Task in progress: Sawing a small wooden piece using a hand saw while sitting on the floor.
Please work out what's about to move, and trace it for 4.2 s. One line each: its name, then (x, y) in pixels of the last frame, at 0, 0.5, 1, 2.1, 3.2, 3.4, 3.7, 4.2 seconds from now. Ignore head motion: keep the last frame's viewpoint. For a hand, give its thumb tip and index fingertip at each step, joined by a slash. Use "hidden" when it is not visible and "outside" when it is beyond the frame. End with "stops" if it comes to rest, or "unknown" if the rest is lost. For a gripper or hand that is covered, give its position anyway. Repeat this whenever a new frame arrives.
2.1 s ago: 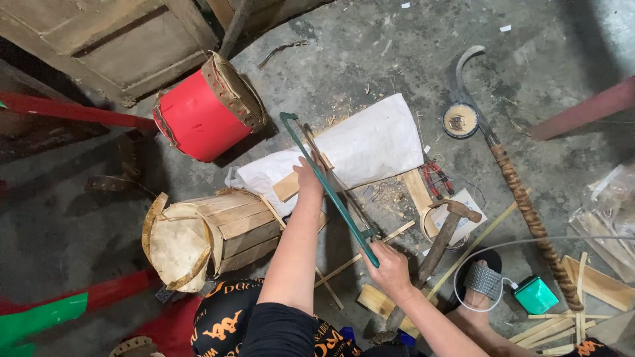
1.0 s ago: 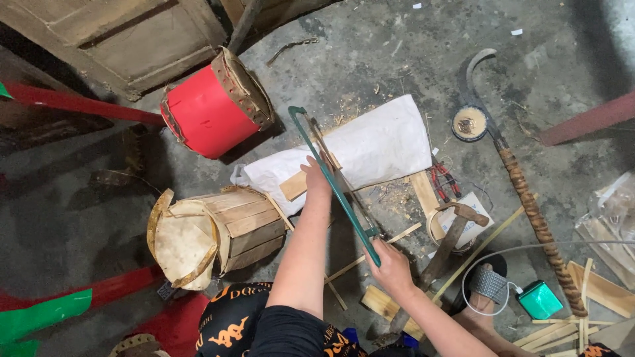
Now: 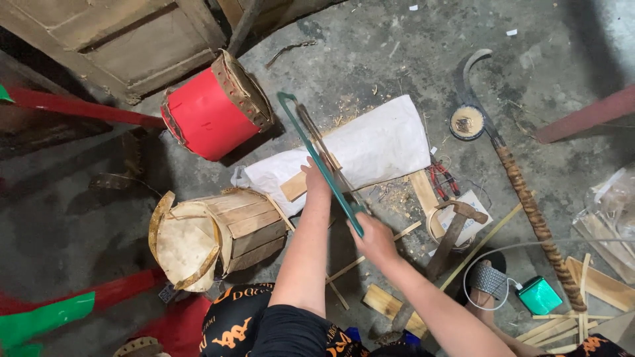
green-framed hacksaw: (322, 163) (315, 154) (314, 152) (313, 151) (312, 149) (324, 169) (312, 153) (317, 157)
left hand: (325, 161)/(308, 160) (324, 158)/(307, 159) (322, 162)/(315, 161) (324, 159)/(316, 159) (324, 169)/(317, 159) (327, 166)/(322, 154) stops
right hand: (349, 224)/(356, 229) (343, 212)/(350, 214) (343, 209)/(349, 216) (342, 208)/(348, 213) (339, 205)/(347, 209) (350, 231)/(357, 234) (340, 210)/(347, 214) (347, 217)/(353, 218)

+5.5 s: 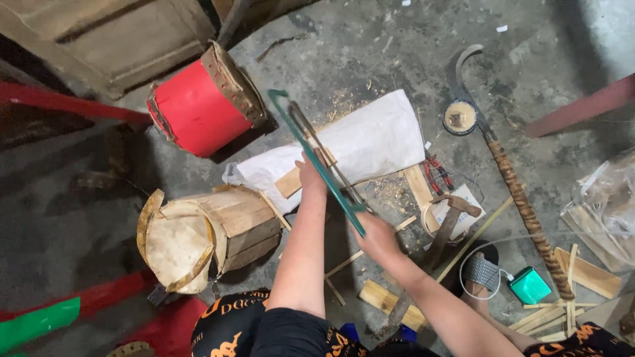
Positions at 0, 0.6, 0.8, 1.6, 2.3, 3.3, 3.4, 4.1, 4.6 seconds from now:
green-framed hacksaw: (319, 162) (330, 180) (322, 168) (315, 164) (326, 179) (327, 179) (319, 165) (308, 154) (311, 158)
left hand: (317, 150)/(304, 154) (319, 161)/(313, 155) (316, 164)/(311, 156) (316, 158)/(312, 156) (319, 160)/(314, 154) (319, 159)/(311, 155) (318, 161)/(305, 155) (315, 163)/(307, 157) (315, 153)/(301, 157)
right hand: (352, 226)/(355, 226) (363, 246)/(366, 247) (353, 234)/(358, 236) (344, 226)/(350, 228) (357, 243)/(362, 250) (359, 245)/(363, 248) (348, 226)/(352, 229) (340, 215)/(345, 217) (344, 222)/(347, 218)

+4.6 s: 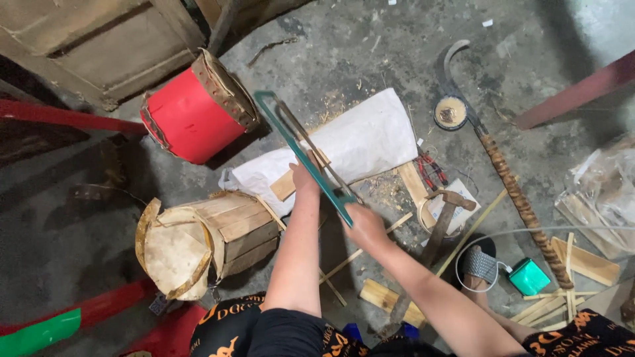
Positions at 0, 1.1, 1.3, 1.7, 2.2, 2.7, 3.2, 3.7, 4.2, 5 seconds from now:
green-framed hacksaw: (307, 158) (325, 180) (312, 158) (363, 187) (399, 188) (374, 189) (368, 191) (375, 189) (365, 190) (363, 192)
small flat wooden slat: (300, 176) (301, 176) (300, 174) (300, 174) (299, 175) (294, 180) (298, 181) (302, 180) (298, 180) (303, 188)
left hand: (311, 153)/(297, 158) (315, 157)/(310, 153) (314, 167)/(298, 157) (309, 173)/(307, 151) (306, 176)/(299, 160) (292, 183)/(299, 172) (301, 184)/(313, 167) (328, 170)/(306, 146) (307, 172)/(313, 158) (309, 188)/(322, 161)
right hand: (341, 219)/(345, 216) (359, 242)/(362, 247) (344, 218)/(350, 221) (385, 252)/(390, 255) (425, 268)/(428, 281) (408, 265)/(411, 277) (400, 261)/(400, 266) (404, 260)/(404, 265) (397, 261)/(395, 261) (396, 262)/(397, 266)

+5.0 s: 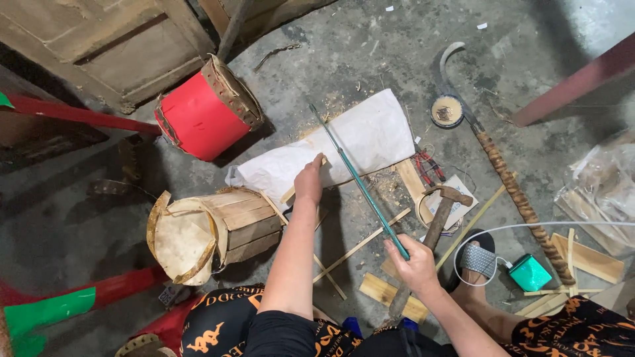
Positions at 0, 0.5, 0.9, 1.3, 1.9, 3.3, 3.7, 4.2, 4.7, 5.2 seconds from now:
green-framed hacksaw: (357, 178) (359, 178) (359, 175) (347, 178) (328, 182) (330, 184) (313, 162) (314, 163) (324, 175) (333, 187)
left hand: (308, 179)/(321, 154) (306, 164)/(313, 139) (310, 169)/(300, 149) (311, 181)/(310, 150) (307, 150)/(309, 157) (312, 161)/(309, 161) (311, 156)/(311, 161) (311, 154)/(312, 166) (313, 157)/(307, 157) (314, 165)/(308, 154)
right hand: (387, 244)/(389, 249) (389, 244)/(388, 244) (389, 242)/(387, 242) (378, 241)/(377, 241) (361, 238)/(366, 236) (364, 242)/(367, 239) (346, 218)/(351, 220) (348, 222)/(352, 221) (356, 231)/(361, 237) (365, 244)/(369, 251)

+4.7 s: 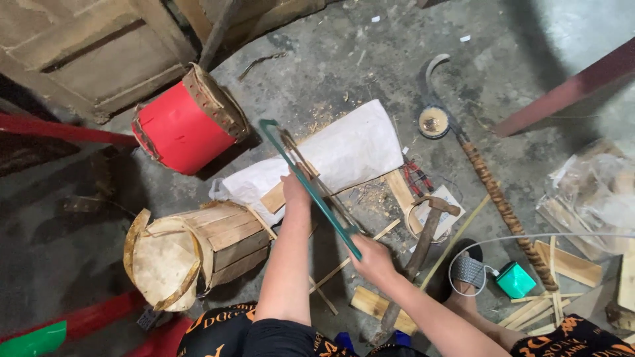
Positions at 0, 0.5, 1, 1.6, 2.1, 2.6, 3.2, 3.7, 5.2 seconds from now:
green-framed hacksaw: (313, 188) (322, 201) (319, 198) (318, 199) (303, 180) (300, 174) (312, 189) (308, 185) (315, 191)
left hand: (300, 169)/(294, 168) (302, 177)/(295, 166) (300, 176)/(291, 166) (297, 162)/(298, 171) (295, 163)/(296, 174) (297, 163)/(299, 175) (298, 165)/(301, 177) (301, 165)/(303, 177) (302, 165)/(306, 177)
right hand: (347, 246)/(352, 252) (356, 260)/(360, 266) (351, 258)/(352, 258) (351, 259)/(355, 250) (336, 238)/(341, 235) (333, 234)/(337, 231) (344, 248)/(349, 246) (344, 245)/(346, 241) (349, 248)/(353, 247)

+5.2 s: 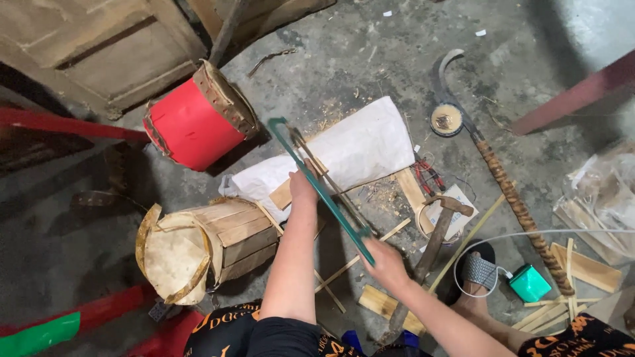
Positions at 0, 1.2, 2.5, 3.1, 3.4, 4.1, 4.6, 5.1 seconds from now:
green-framed hacksaw: (323, 189) (299, 156) (299, 160) (325, 190) (294, 159) (293, 161) (310, 188) (309, 171)
left hand: (310, 163)/(315, 175) (306, 162)/(310, 175) (297, 167)/(298, 173) (299, 173)/(296, 168) (299, 168)/(299, 174) (293, 166)/(299, 173) (292, 168)/(294, 164) (294, 163)/(297, 167)
right hand: (357, 247)/(361, 246) (335, 218)/(339, 220) (335, 220)/(341, 223) (360, 251)/(363, 250) (330, 220)/(337, 220) (326, 220)/(334, 223) (342, 252)/(348, 256) (334, 227)/(344, 240)

